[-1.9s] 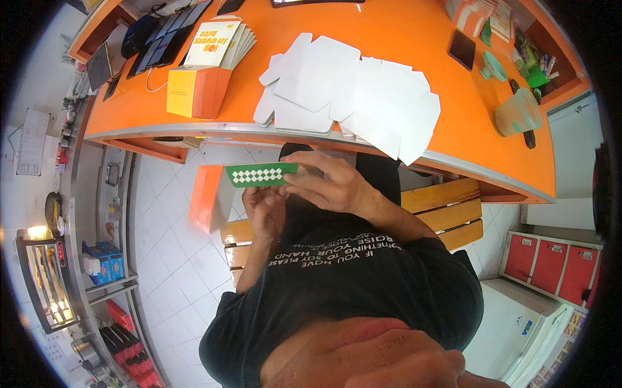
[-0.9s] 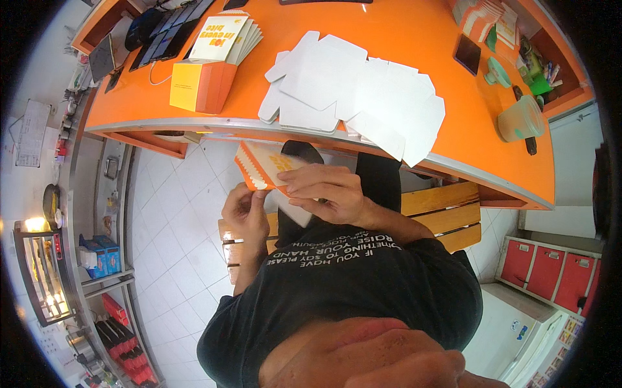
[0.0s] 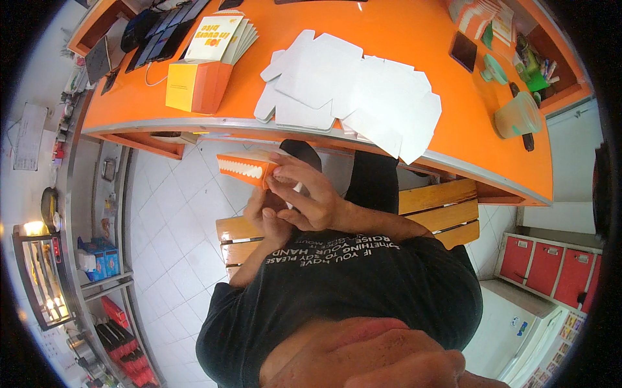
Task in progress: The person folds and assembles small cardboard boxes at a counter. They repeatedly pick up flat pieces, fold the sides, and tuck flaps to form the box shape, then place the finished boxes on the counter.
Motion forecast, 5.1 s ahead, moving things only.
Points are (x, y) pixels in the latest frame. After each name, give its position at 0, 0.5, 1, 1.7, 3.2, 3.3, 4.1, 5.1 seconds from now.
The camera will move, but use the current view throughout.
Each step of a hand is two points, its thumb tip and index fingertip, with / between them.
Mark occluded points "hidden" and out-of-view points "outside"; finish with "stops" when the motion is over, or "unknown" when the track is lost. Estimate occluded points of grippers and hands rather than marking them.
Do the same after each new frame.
printed cardboard food box: (255, 175) (289, 206) (290, 207) (277, 173) (201, 82) (201, 79) (204, 73) (204, 73)
printed cardboard food box: (358, 91) (358, 91) (358, 91) (358, 91) (358, 91) (358, 91) (362, 91) (374, 90)
left hand: (262, 201)/(272, 174) (248, 199)/(258, 193) (268, 189)/(268, 181) (263, 189)/(232, 167) (209, 78)/(196, 49) (210, 76)/(196, 46) (308, 198)/(344, 176) (391, 148)/(373, 102)
right hand: (276, 205)/(271, 186) (304, 183)/(301, 178) (302, 188)/(291, 170) (304, 171)/(303, 142) (390, 141)/(397, 115) (393, 141)/(399, 114) (410, 121)/(410, 125) (402, 119)/(401, 123)

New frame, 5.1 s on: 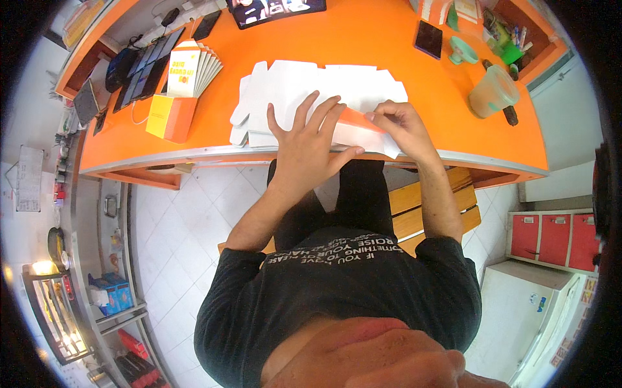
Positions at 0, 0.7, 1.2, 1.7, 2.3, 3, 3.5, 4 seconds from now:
printed cardboard food box: (330, 99) (329, 106) (223, 155) (216, 218) (212, 194) (227, 216) (232, 210) (237, 209)
left hand: (362, 151)/(338, 110) (358, 172)/(335, 140) (307, 205)/(304, 174) (212, 204)/(205, 192) (207, 223)/(202, 205) (236, 223)/(215, 211) (246, 208)/(240, 189) (251, 213)/(250, 206)
right hand: (370, 121)/(371, 125) (371, 108)/(378, 118) (318, 215)/(319, 203) (290, 202)/(277, 198) (262, 234)/(254, 225) (259, 216)/(258, 207) (260, 217)/(252, 208) (260, 212)/(251, 202)

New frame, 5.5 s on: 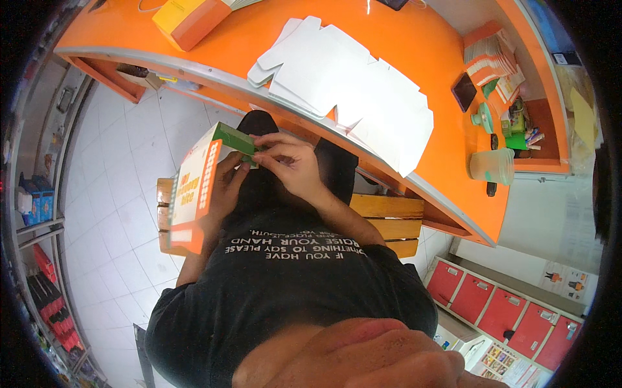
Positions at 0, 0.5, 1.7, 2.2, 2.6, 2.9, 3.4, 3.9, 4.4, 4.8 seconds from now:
printed cardboard food box: (209, 175) (218, 149) (214, 142) (205, 144) (210, 147) (241, 153) (215, 150) (197, 147) (202, 142) (211, 139)
left hand: (246, 166)/(246, 148) (241, 162)/(240, 153) (218, 162)/(209, 151) (239, 169)/(237, 161) (228, 167)/(227, 143) (232, 179)/(236, 172) (201, 172)/(215, 171) (210, 168)/(214, 162) (228, 159)/(222, 145) (220, 154)/(228, 143)
right hand: (257, 161)/(256, 158) (247, 166)/(247, 160) (247, 179)/(243, 172) (243, 170)/(248, 168) (237, 176)/(233, 166) (237, 177)/(231, 155) (234, 197)/(228, 147) (240, 170)/(241, 157) (237, 161)/(236, 156) (232, 161)/(231, 152)

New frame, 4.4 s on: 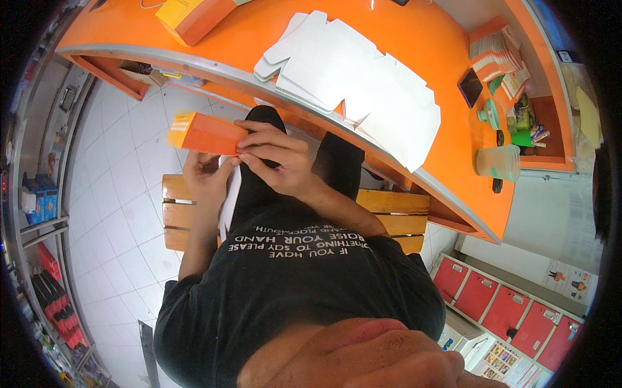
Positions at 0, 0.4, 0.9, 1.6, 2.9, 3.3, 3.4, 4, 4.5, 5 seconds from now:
printed cardboard food box: (208, 138) (217, 135) (233, 174) (208, 166) (208, 151) (197, 144) (199, 140) (203, 178) (195, 159) (196, 155)
left hand: (235, 155)/(228, 140) (226, 150)/(234, 139) (208, 156)/(227, 147) (190, 153)/(208, 140) (218, 174)/(218, 164) (189, 156)/(190, 142) (195, 157)/(196, 140) (242, 167)/(238, 150) (242, 159)/(237, 145) (232, 157)/(233, 146)
right hand: (244, 156)/(242, 152) (239, 156)/(237, 148) (244, 187)/(235, 126) (226, 177)/(222, 154) (233, 164)/(234, 152) (235, 178)/(230, 151) (243, 169)/(237, 146) (246, 158)/(244, 149) (253, 150)/(253, 144) (246, 163)/(242, 153)

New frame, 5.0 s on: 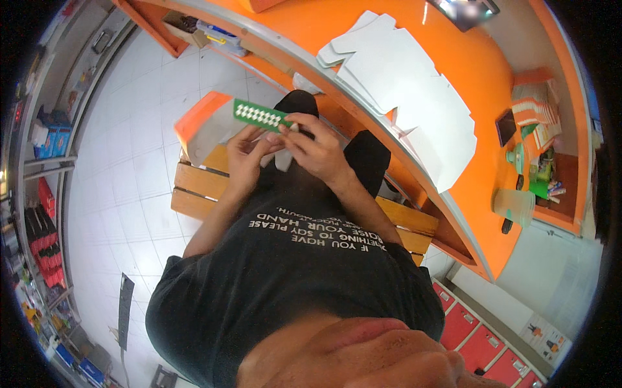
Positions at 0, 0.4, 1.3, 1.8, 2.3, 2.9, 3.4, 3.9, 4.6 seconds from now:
printed cardboard food box: (233, 121) (266, 120) (271, 139) (265, 126) (288, 137) (287, 114) (272, 126) outside outside
left hand: (269, 133)/(272, 122) (214, 117)/(246, 108) (276, 133)/(275, 123) (263, 131)/(270, 117) (260, 130)/(268, 116) (260, 125)/(242, 88) (283, 156)/(259, 109) outside outside
right hand: (282, 142)/(282, 132) (291, 132)/(294, 122) (288, 129)/(292, 123) (276, 138)/(274, 123) (298, 130)/(296, 122) (292, 137)/(292, 125) (300, 138)/(287, 123) (300, 178)/(295, 148) (408, 165)/(435, 141)

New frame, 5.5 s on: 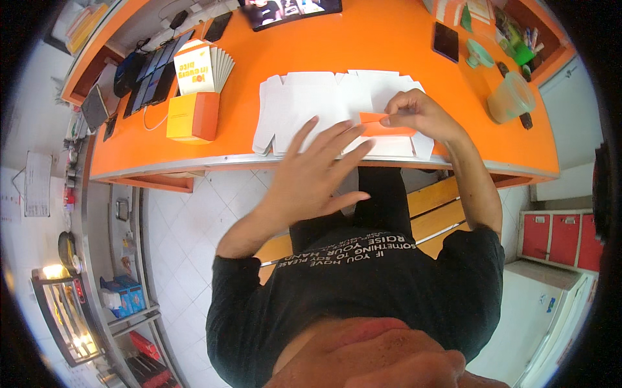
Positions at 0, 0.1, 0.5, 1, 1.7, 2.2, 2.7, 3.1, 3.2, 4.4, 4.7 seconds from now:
printed cardboard food box: (345, 109) (345, 108) (339, 107) (254, 122) (205, 170) (240, 187) (227, 163) (226, 189) (222, 172) (220, 215) (226, 217)
left hand: (365, 195)/(367, 144) (388, 180)/(380, 124) (389, 194)/(376, 153) (279, 166)/(267, 152) (230, 205)/(210, 176) (239, 208)/(215, 170) (254, 208)/(229, 167) (232, 214)/(205, 191) (223, 216)/(197, 196) (288, 226)/(252, 194) (283, 207)/(242, 180)
right hand: (385, 124)/(392, 125) (385, 123)/(393, 125) (391, 96)/(398, 107) (351, 161)/(358, 136) (312, 215)/(310, 204) (286, 197)/(289, 186) (275, 210)/(265, 202) (285, 215)/(271, 212) (283, 210)/(271, 199) (282, 222)/(286, 208) (283, 228)/(288, 211)

